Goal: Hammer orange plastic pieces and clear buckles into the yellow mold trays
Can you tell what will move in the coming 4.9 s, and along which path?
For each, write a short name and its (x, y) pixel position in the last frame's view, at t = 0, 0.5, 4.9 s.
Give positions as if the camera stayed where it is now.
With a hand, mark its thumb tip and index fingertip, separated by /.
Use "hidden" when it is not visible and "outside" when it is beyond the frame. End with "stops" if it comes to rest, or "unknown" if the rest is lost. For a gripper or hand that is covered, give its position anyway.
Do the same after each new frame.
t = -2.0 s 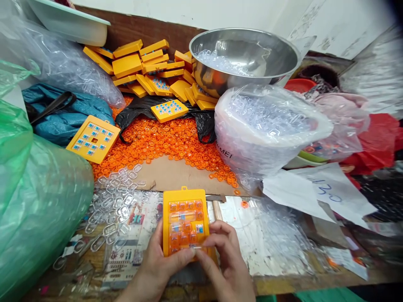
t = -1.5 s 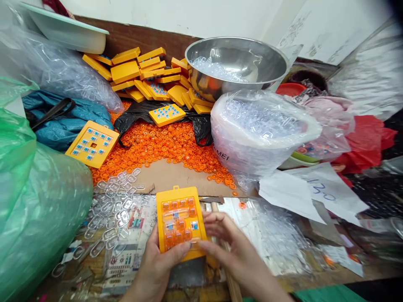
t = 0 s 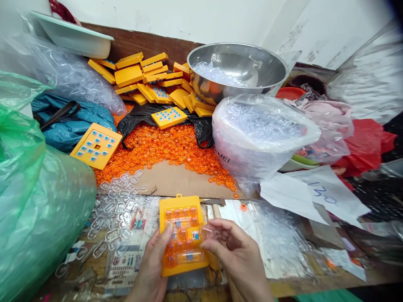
yellow mold tray: (183, 235) (184, 235) (198, 254)
clear plastic buckle: (207, 232) (199, 241) hidden
left hand: (173, 224)/(180, 217) (177, 237)/(180, 233) (178, 239)/(175, 217)
right hand: (201, 239)/(206, 225) (197, 248)/(203, 241) unknown

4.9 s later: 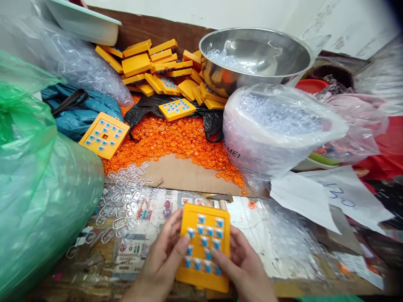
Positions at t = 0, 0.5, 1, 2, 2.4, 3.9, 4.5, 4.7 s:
yellow mold tray: (204, 247) (186, 229) (195, 244) (195, 241) (196, 238) stops
wooden-handled hammer: (224, 206) (224, 206) (224, 206) (224, 206) (232, 228) (252, 195) (267, 236) (268, 235)
orange plastic piece: (251, 205) (251, 205) (251, 205) (188, 226) (180, 220) hidden (184, 215) (184, 215)
left hand: (186, 231)/(181, 210) (173, 215)/(171, 200) (219, 224)/(220, 220) (185, 228)/(189, 211) (177, 221)/(182, 197) (222, 202)/(223, 196) (237, 183)/(236, 182) (233, 180)/(231, 177)

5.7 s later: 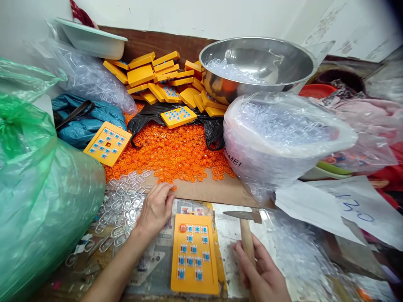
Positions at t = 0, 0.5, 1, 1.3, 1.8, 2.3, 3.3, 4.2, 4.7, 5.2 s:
wooden-handled hammer: (248, 247) (238, 247) (226, 248) (218, 245) (227, 246) (229, 248) (225, 245) (234, 249) stops
orange plastic piece: hidden hidden (186, 214) (188, 222) (188, 222) (188, 222) (188, 222) (188, 222) (188, 222) hidden
orange plastic piece: hidden hidden hidden hidden hidden (175, 182) (194, 222) (195, 222) (195, 222) hidden
orange plastic piece: hidden hidden hidden hidden hidden hidden hidden hidden (189, 193) (202, 221)
left hand: (171, 192)/(174, 187) (177, 192)/(182, 194) (182, 211)/(190, 199) (184, 222)/(194, 204) (175, 202)/(177, 191) (173, 185)/(174, 187) (197, 222)/(201, 205) (183, 186)/(188, 188) (184, 188)/(190, 186) (201, 221)/(210, 208)

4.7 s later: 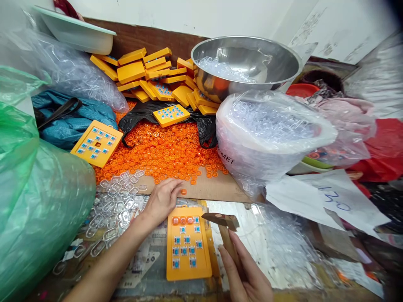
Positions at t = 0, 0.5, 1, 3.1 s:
wooden-handled hammer: (229, 245) (228, 245) (222, 240) (220, 254)
orange plastic piece: (184, 191) (197, 219) (193, 220) hidden
left hand: (179, 187)/(184, 185) (196, 219)/(204, 206) (194, 220)/(200, 205) (196, 229)/(204, 211)
right hand: (224, 251)/(226, 233) (224, 254)/(227, 236) (224, 254)/(223, 230) (221, 268)/(218, 243)

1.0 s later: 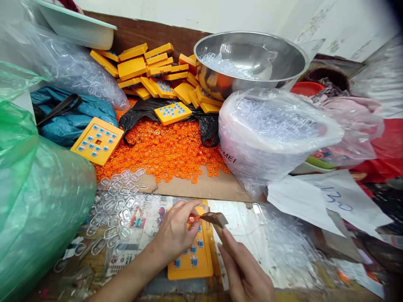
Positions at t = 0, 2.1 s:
wooden-handled hammer: (224, 240) (221, 254)
left hand: (195, 219)/(201, 204) (197, 228)/(205, 210)
right hand: (225, 254)/(225, 229) (223, 267)/(219, 243)

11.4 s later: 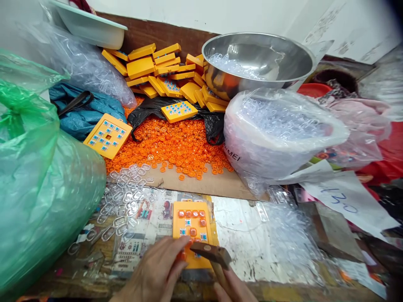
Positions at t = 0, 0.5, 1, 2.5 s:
left hand: (180, 259)/(190, 239) (176, 257)/(182, 235) (171, 187)/(176, 181) (177, 236)/(187, 232)

